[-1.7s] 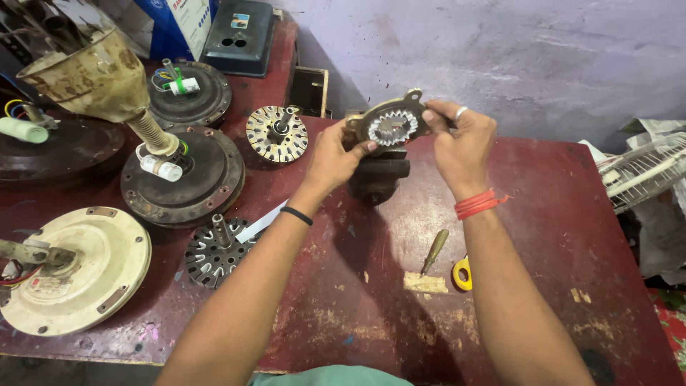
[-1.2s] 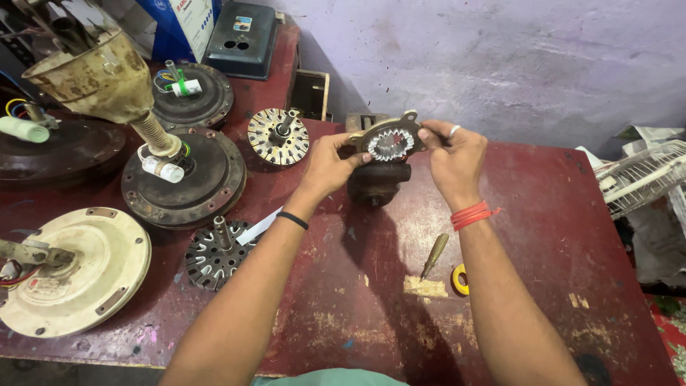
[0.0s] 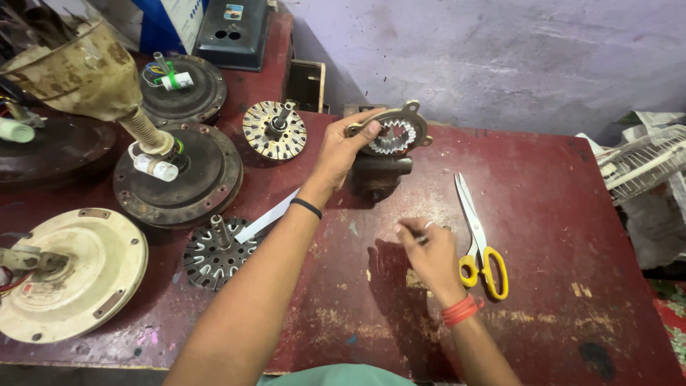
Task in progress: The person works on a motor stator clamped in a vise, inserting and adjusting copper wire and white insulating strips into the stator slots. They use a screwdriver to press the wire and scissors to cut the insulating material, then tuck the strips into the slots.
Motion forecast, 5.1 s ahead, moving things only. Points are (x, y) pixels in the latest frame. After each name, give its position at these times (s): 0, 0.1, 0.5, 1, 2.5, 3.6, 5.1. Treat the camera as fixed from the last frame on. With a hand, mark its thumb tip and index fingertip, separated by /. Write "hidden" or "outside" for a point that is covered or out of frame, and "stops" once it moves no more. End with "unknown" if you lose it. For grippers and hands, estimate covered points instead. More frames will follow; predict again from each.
small screwdriver with olive-yellow handle: (437, 247) (437, 247) (437, 247) (437, 247) hidden (406, 244) (398, 185)
right hand: (400, 229)/(401, 220) (410, 203)/(422, 184) (403, 164)/(396, 134) (404, 159)/(398, 137) (420, 229)/(439, 206) (405, 249)/(436, 231) (395, 188)/(410, 170)

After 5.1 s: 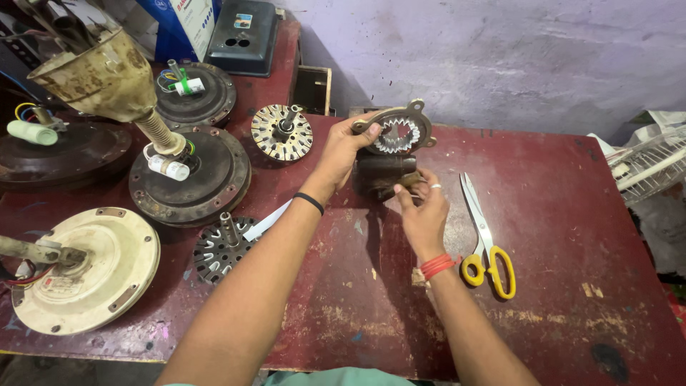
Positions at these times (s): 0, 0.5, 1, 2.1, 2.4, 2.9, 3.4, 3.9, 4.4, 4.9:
small screwdriver with olive-yellow handle: (403, 184) (390, 189) (435, 210) stops
left hand: (379, 127)/(385, 115) (379, 128)/(387, 115) (381, 128)/(389, 115) (382, 130)/(391, 115) (381, 131)/(389, 116) (381, 131)/(390, 117) (381, 130)/(387, 114) (394, 124)/(396, 108) (379, 108)/(388, 103) (382, 112)/(392, 108)
right hand: (400, 188)/(415, 170) (381, 198)/(397, 187) (384, 196)/(380, 207) (375, 195)/(380, 201) (376, 197)/(378, 206) stops

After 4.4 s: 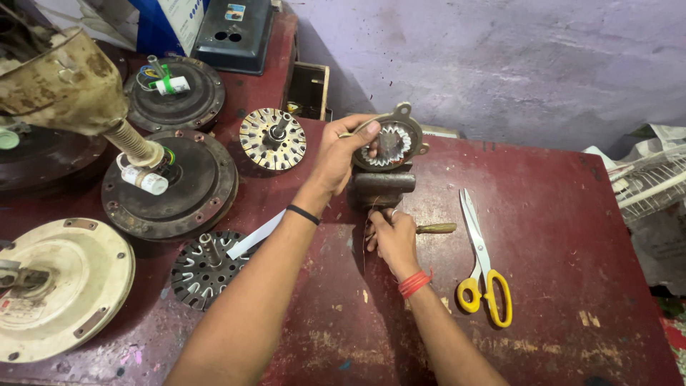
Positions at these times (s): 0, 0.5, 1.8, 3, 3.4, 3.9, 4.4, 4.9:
dark metal motor stator with white slot insulation: (388, 143) (389, 148) (392, 152) (398, 154) (393, 152) stops
left hand: (377, 125)/(387, 119) (380, 131)/(391, 126) (386, 137)/(397, 130) (392, 131)/(401, 134) (387, 126)/(400, 130) (387, 127)/(383, 146) (371, 143)/(384, 151) (371, 153)/(376, 140)

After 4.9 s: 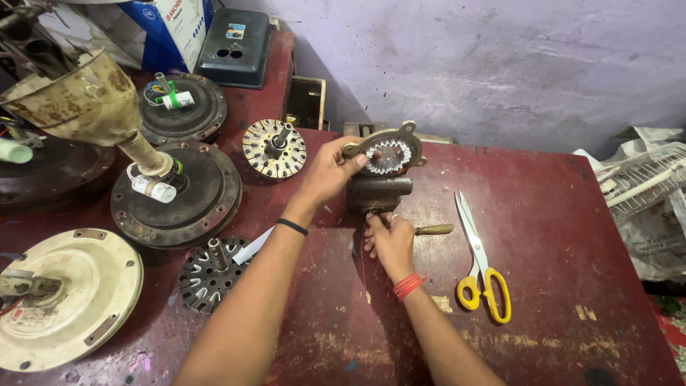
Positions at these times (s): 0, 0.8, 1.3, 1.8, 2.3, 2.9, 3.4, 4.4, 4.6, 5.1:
right hand: (370, 215)/(368, 223) (371, 213)/(372, 222) (364, 216)/(367, 222) (369, 215)/(367, 224) (372, 213)/(373, 223) (368, 214)/(373, 223) (367, 215)/(370, 224) (367, 216)/(368, 219) (410, 194)/(417, 187) (413, 157)/(417, 150)

